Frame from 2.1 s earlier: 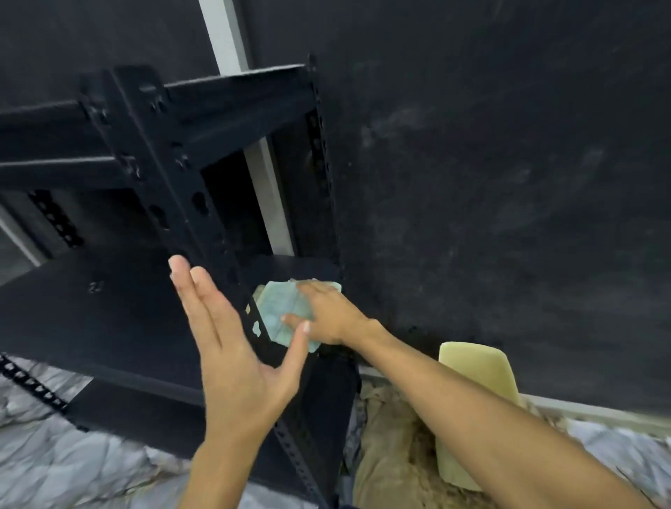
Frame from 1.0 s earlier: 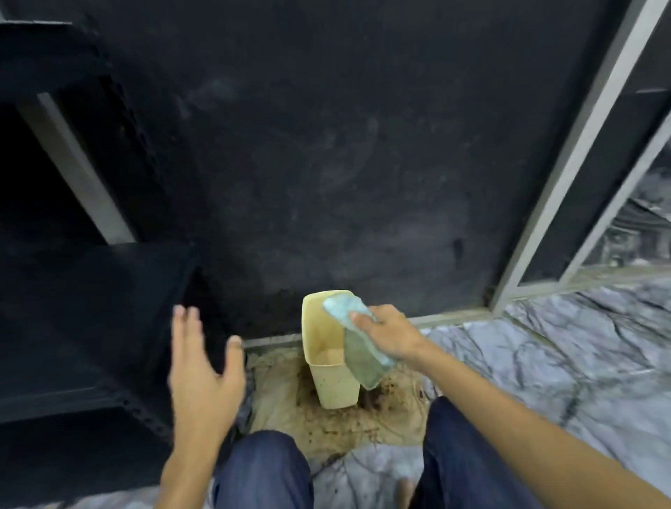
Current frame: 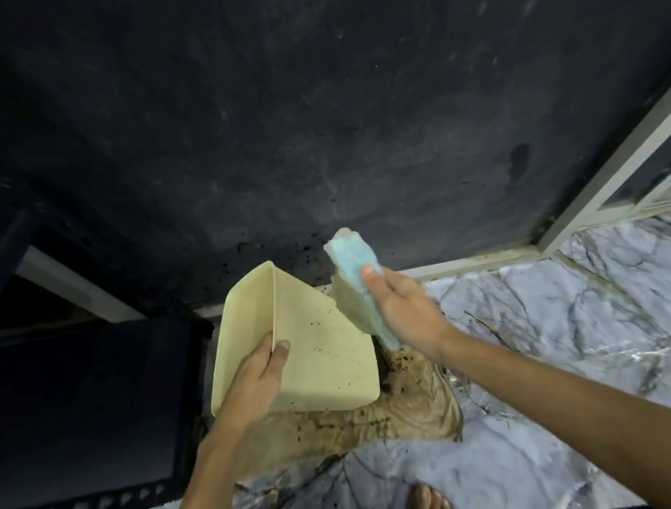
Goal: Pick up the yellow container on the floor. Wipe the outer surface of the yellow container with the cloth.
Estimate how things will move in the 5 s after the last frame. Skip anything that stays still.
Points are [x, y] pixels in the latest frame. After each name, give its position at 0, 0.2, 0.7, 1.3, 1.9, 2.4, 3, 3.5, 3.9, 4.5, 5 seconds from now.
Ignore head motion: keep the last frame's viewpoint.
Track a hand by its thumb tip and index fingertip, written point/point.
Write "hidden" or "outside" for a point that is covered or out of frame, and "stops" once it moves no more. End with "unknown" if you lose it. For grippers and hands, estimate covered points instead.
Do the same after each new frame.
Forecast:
light blue cloth: [360, 285] [308, 335] [361, 350] [345, 326] [350, 326] [321, 311] [352, 318] [359, 344] [345, 327] [363, 314] [365, 316]
yellow plastic container: [294, 344] [281, 349] [290, 342] [291, 344] [290, 347] [294, 352] [300, 357] [303, 369] [317, 332] [306, 349] [306, 351]
left hand: [283, 338]/[295, 332] [279, 335]/[267, 325] [280, 333]/[286, 322] [294, 375]/[299, 352] [291, 392]/[293, 364] [293, 396]/[297, 363] [315, 417]/[318, 363] [306, 298]/[286, 301] [311, 373]/[307, 340] [291, 370]/[287, 347] [289, 375]/[284, 348]
right hand: [364, 266]/[357, 297] [302, 348]/[308, 327] [352, 358]/[361, 333] [329, 311]/[334, 292] [335, 325]/[343, 304] [310, 318]/[313, 293] [347, 305]/[345, 298] [361, 324]/[353, 313] [346, 307]/[334, 291] [354, 306]/[360, 286] [352, 310]/[356, 289]

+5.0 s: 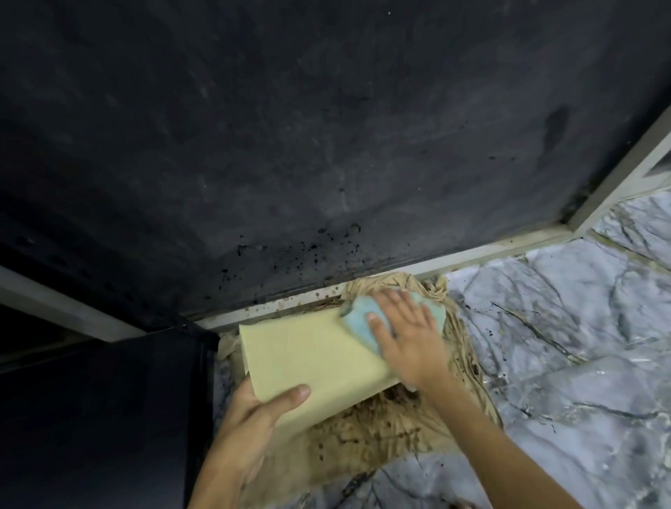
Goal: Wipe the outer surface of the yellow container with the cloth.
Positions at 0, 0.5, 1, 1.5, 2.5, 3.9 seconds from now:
light blue cloth: [388, 320] [364, 328] [416, 340] [414, 325] [353, 318] [335, 336]
yellow plastic container: [323, 364] [336, 362] [334, 371] [323, 334] [320, 358] [322, 364]
left hand: [307, 397]/[298, 364] [325, 402]/[315, 368] [282, 312]/[289, 334] [286, 354]/[287, 332] [320, 393]/[312, 356] [330, 399]/[313, 364]
right hand: [373, 315]/[374, 290] [346, 322]/[349, 297] [413, 323]/[408, 319] [428, 300]/[408, 312] [325, 312]/[329, 289] [321, 344]/[327, 311]

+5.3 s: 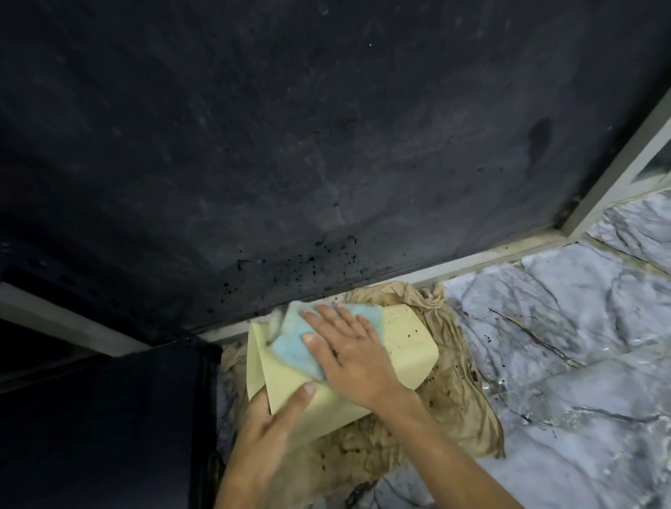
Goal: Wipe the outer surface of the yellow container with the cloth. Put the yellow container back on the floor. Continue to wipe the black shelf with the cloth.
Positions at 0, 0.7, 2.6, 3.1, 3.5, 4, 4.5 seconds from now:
light blue cloth: [320, 336] [355, 334] [435, 265] [198, 291] outside outside outside
yellow plastic container: [330, 378] [319, 375] hidden [251, 354] stops
right hand: [313, 334]/[307, 308] [350, 339]/[342, 309] [442, 250]/[432, 249] unknown

